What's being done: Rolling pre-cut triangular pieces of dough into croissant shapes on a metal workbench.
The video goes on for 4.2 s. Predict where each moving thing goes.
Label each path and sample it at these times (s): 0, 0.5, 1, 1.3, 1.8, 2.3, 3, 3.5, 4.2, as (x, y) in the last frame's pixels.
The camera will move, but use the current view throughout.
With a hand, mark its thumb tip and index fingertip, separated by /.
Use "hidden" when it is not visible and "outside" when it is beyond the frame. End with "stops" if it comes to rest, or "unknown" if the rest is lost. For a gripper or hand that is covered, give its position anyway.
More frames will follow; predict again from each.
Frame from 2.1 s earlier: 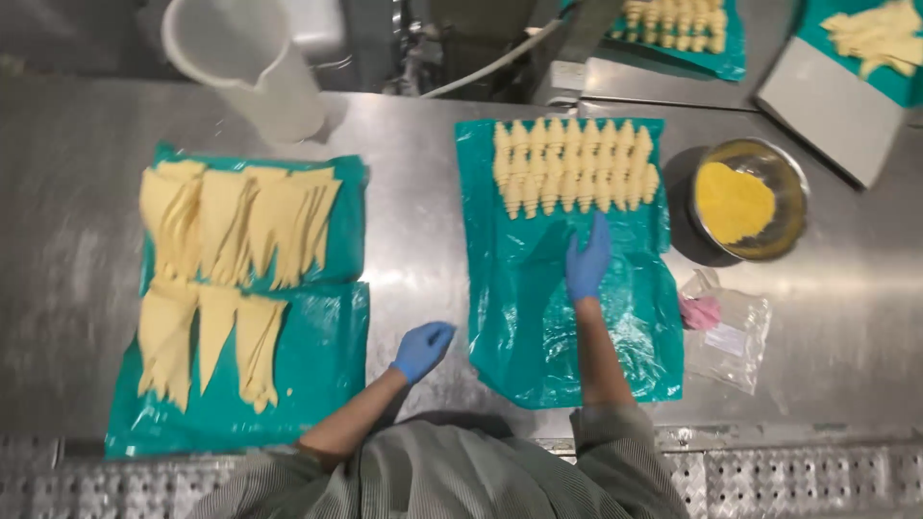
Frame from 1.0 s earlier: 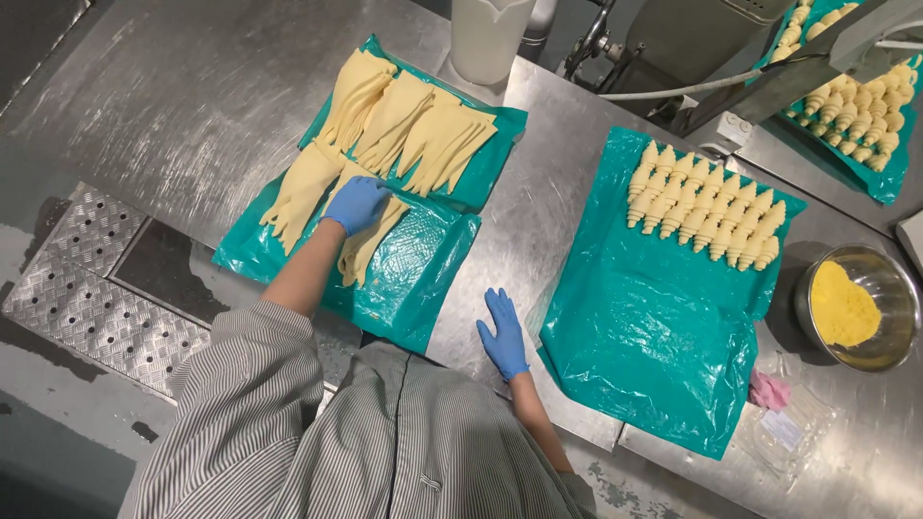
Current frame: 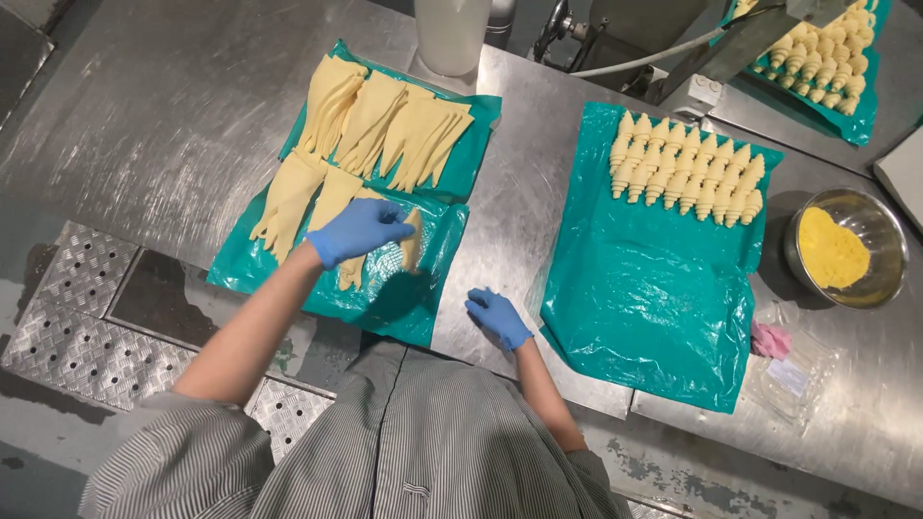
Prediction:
pale croissant dough piece: (411, 239) (511, 279) (512, 278) (511, 279) (512, 280) (510, 284) (504, 283) (504, 280) (514, 269)
left hand: (408, 242)/(397, 243) (487, 283)/(511, 288) (519, 306)/(527, 296) (518, 308)/(520, 304) (510, 321)/(507, 326) (504, 337)/(500, 341) (499, 344)/(496, 346) (507, 336)/(483, 339) (497, 323)/(498, 307)
right hand: (466, 303)/(466, 291) (509, 286)/(498, 263) (505, 288)/(499, 271) (503, 285)/(497, 269) (519, 239)/(510, 240) (535, 196)/(522, 199) (528, 184)/(524, 187) (523, 189)/(530, 174) (507, 320)/(514, 307)

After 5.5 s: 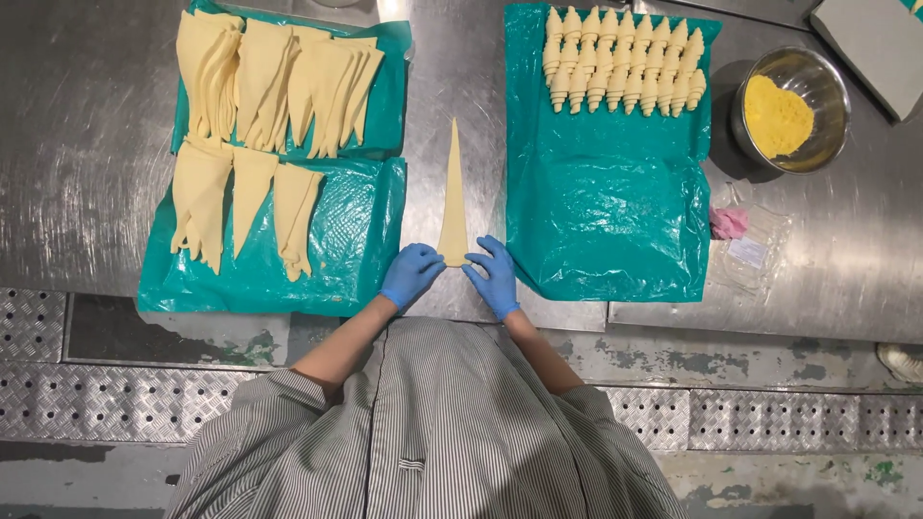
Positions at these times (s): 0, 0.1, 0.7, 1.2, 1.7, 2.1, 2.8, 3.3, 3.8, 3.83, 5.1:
pale croissant dough piece: (454, 213) (454, 215) (456, 216) (453, 212) (455, 211) (456, 209) (457, 203) (464, 187) (490, 188) (491, 189) (528, 217)
left hand: (443, 266)/(442, 260) (444, 263)/(442, 258) (439, 282)/(449, 263) (442, 277)/(451, 255) (445, 275)/(452, 253) (445, 274)/(457, 253) (450, 252)/(463, 230) (468, 203)/(462, 204) (477, 184)/(491, 173) (481, 188)/(492, 174) (531, 218)/(539, 193)
right hand: (464, 265)/(468, 256) (462, 266)/(467, 258) (461, 286)/(457, 262) (459, 278)/(455, 250) (462, 269)/(460, 242) (463, 267)/(458, 242) (469, 225)/(469, 207) (490, 197)/(499, 171) (499, 194)/(504, 195) (501, 194)/(506, 195) (564, 229)/(573, 207)

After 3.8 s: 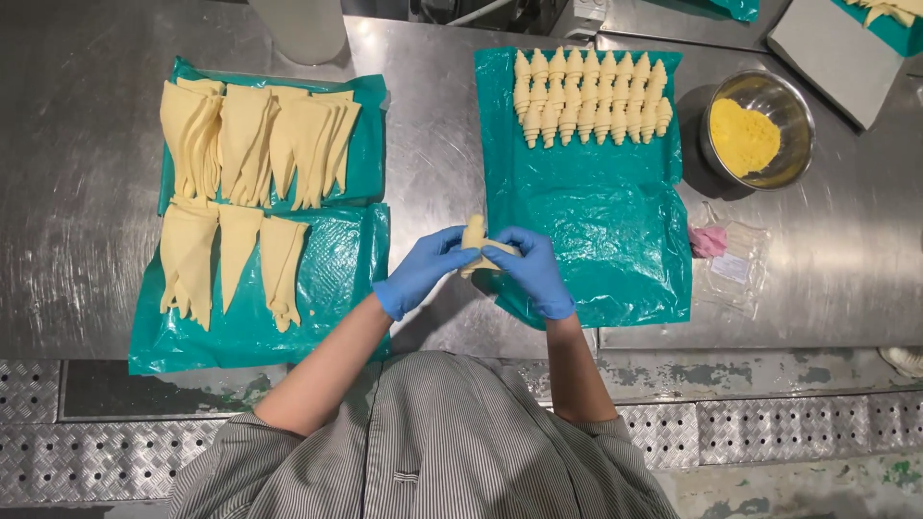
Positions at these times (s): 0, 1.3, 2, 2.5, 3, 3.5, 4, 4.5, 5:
pale croissant dough piece: (477, 248) (513, 277) (524, 259) (529, 253) (530, 249) (525, 251) (519, 252) (510, 250) (536, 141)
left hand: (467, 250)/(478, 233) (516, 280)/(522, 252) (529, 275)/(531, 240) (542, 267)/(543, 232) (532, 267)/(531, 229) (533, 268)/(532, 236) (513, 263)/(514, 236) (486, 235)/(515, 241) (458, 270)/(449, 281)
right hand: (488, 252)/(493, 251) (550, 286)/(556, 263) (561, 271)/(570, 252) (562, 261)/(572, 242) (563, 260)/(572, 243) (553, 264)/(558, 245) (542, 261)/(548, 243) (522, 260)/(504, 245) (520, 152)/(541, 145)

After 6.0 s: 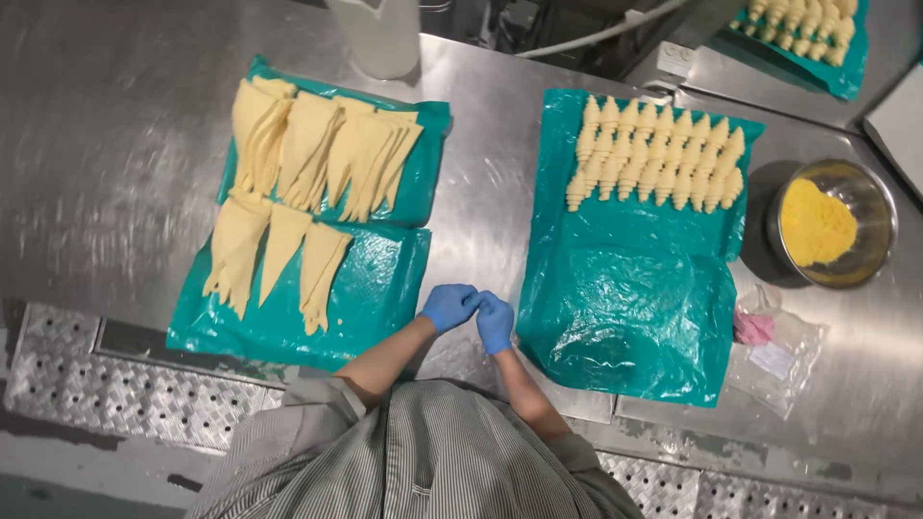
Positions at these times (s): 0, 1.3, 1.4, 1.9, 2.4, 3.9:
pale croissant dough piece: (322, 268) (322, 268) (311, 246) (290, 311) (477, 314) (479, 301)
left hand: (478, 297)/(473, 302) (324, 222)/(326, 211) (320, 221)/(322, 215) (310, 301)/(300, 298) (472, 324)/(473, 317) (476, 346)/(478, 351)
right hand: (485, 302)/(473, 302) (473, 322)/(463, 308) (473, 322)/(462, 309) (476, 325)/(465, 313) (498, 303)/(466, 287) (485, 243)/(478, 242)

